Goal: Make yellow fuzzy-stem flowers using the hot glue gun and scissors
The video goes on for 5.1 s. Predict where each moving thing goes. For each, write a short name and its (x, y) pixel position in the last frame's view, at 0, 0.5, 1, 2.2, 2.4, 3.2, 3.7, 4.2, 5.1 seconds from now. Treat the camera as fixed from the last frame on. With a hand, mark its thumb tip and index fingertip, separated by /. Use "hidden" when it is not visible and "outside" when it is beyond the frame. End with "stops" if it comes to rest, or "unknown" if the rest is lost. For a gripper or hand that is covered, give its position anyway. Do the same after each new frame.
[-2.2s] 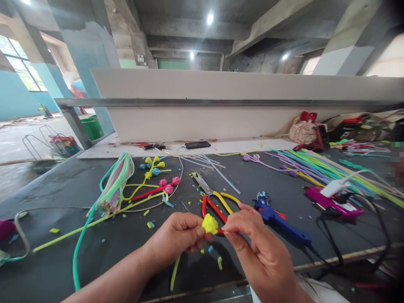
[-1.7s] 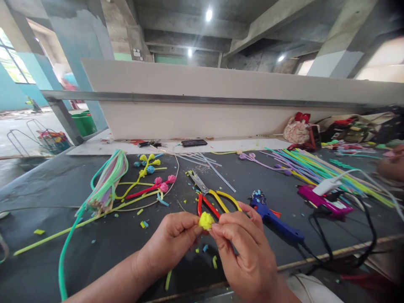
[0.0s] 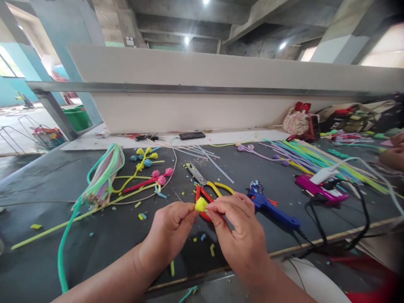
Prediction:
yellow fuzzy-stem flower: (201, 205) (202, 206) (200, 205) (204, 223) (201, 230) (202, 254) (203, 262) (199, 245) (201, 206)
left hand: (196, 211)/(199, 219) (194, 213)/(196, 225) (194, 211)/(195, 221) (204, 225)/(202, 242) (200, 233)/(198, 251) (200, 252)/(186, 267) (204, 262)/(187, 279) (201, 248)/(189, 268) (195, 208)/(200, 229)
right hand: (211, 207)/(209, 212) (208, 207)/(207, 216) (210, 204)/(209, 208) (223, 210)/(219, 211) (221, 216)/(217, 222) (217, 245)/(206, 255) (218, 260)/(214, 270) (217, 229)/(215, 233) (201, 211)/(196, 208)

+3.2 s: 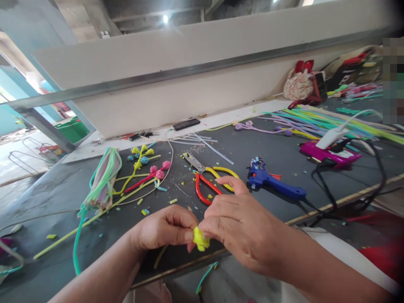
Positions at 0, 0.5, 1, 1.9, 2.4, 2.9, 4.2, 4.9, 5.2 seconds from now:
yellow fuzzy-stem flower: (201, 239) (203, 246) (198, 231) (194, 194) (195, 198) (196, 200) (199, 206) (198, 210) (193, 193)
left hand: (198, 238)/(189, 253) (203, 246)/(191, 264) (198, 234)/(191, 253) (188, 196)/(197, 216) (192, 202)/(192, 215) (197, 207)/(191, 209) (198, 211)/(196, 216) (192, 210)/(197, 230) (188, 196)/(191, 210)
right hand: (214, 228)/(205, 239) (216, 243)/(215, 252) (212, 213)/(210, 218) (195, 198)/(190, 196) (207, 194)/(199, 181) (209, 202)/(208, 206) (210, 206)/(208, 216) (211, 204)/(209, 216) (218, 192)/(212, 193)

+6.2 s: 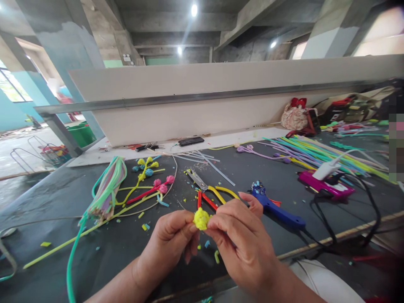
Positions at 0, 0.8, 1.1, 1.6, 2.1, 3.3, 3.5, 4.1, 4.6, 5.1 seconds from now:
yellow fuzzy-stem flower: (201, 220) (204, 228) (203, 227) (204, 228) (203, 224) (201, 227) (204, 229) (202, 236) stops
left hand: (197, 224)/(196, 245) (201, 229)/(200, 252) (201, 230)/(199, 253) (200, 231)/(197, 254) (201, 225)/(197, 252) (198, 232)/(202, 245) (199, 238)/(205, 243) (198, 238)/(196, 255) stops
right hand: (213, 222)/(211, 232) (228, 227)/(220, 233) (223, 230)/(217, 237) (222, 229)/(215, 236) (215, 224)/(212, 234) (218, 223)/(213, 224) (219, 226)/(214, 224) (223, 233)/(220, 244) (219, 236)/(212, 249) (213, 233)/(213, 243)

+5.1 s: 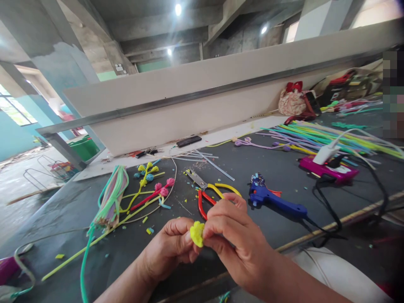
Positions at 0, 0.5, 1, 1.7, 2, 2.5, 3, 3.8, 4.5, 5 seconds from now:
yellow fuzzy-stem flower: (198, 234) (198, 232) (196, 236) (200, 246) (200, 251) (201, 255) (196, 213) (193, 214) (202, 218) (199, 221)
left hand: (195, 235)/(197, 252) (194, 232)/(194, 246) (193, 232)/(191, 246) (194, 241)/(196, 253) (195, 245)/(196, 259) (197, 251)/(196, 271) (188, 222)/(194, 222) (193, 222)/(190, 242) (198, 228)/(194, 240) (201, 226)/(195, 246)
right hand: (207, 230)/(207, 240) (213, 230)/(201, 243) (209, 235)/(202, 248) (201, 240)/(198, 241) (201, 244)/(203, 247) (201, 241)/(198, 250) (193, 223)/(185, 218) (199, 220)/(186, 206) (204, 226)/(195, 208) (202, 223)/(192, 213)

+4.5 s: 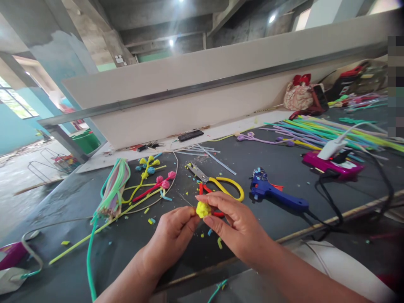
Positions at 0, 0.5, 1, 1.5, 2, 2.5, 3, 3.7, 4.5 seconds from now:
yellow fuzzy-stem flower: (203, 210) (200, 212) (200, 213) (200, 211) (207, 232) (215, 257) (217, 267) (215, 269) (207, 243)
left hand: (199, 219)/(196, 230) (202, 217)/(196, 236) (203, 222)/(194, 233) (196, 217)/(194, 231) (199, 230)/(194, 248) (200, 251)/(200, 269) (202, 263)/(197, 277) (203, 268)/(199, 284) (202, 243)/(198, 258)
right hand: (206, 217)/(197, 199) (204, 214)/(193, 205) (203, 215)/(194, 207) (202, 215)/(193, 205) (218, 207)/(220, 215) (225, 236)/(218, 252) (227, 251)/(222, 264) (225, 258)/(228, 268) (218, 222)/(215, 230)

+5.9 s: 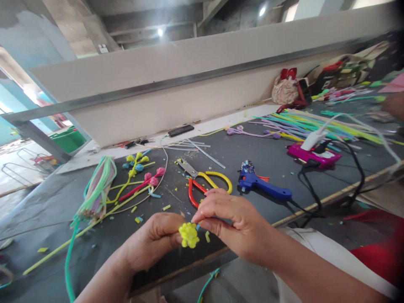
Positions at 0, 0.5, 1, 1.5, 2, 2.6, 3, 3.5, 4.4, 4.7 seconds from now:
yellow fuzzy-stem flower: (189, 235) (191, 238) (192, 237) (195, 244) (198, 270) (199, 265) (185, 231) (187, 232) (192, 231) (193, 231)
left hand: (189, 238)/(182, 249) (193, 242)/(179, 253) (191, 238)/(179, 253) (188, 243)/(181, 258) (195, 270)/(174, 277) (196, 265)/(184, 283) (181, 228)/(176, 245) (177, 232)/(184, 243) (177, 232)/(188, 242) (174, 234)/(189, 242)
right hand: (199, 221)/(195, 226) (193, 231)/(195, 234) (200, 224)/(200, 233) (205, 234)/(205, 243) (196, 254)/(199, 262) (200, 244)/(198, 257) (195, 222)/(198, 231) (194, 232)/(193, 233) (208, 225)/(208, 237) (207, 230)/(210, 238)

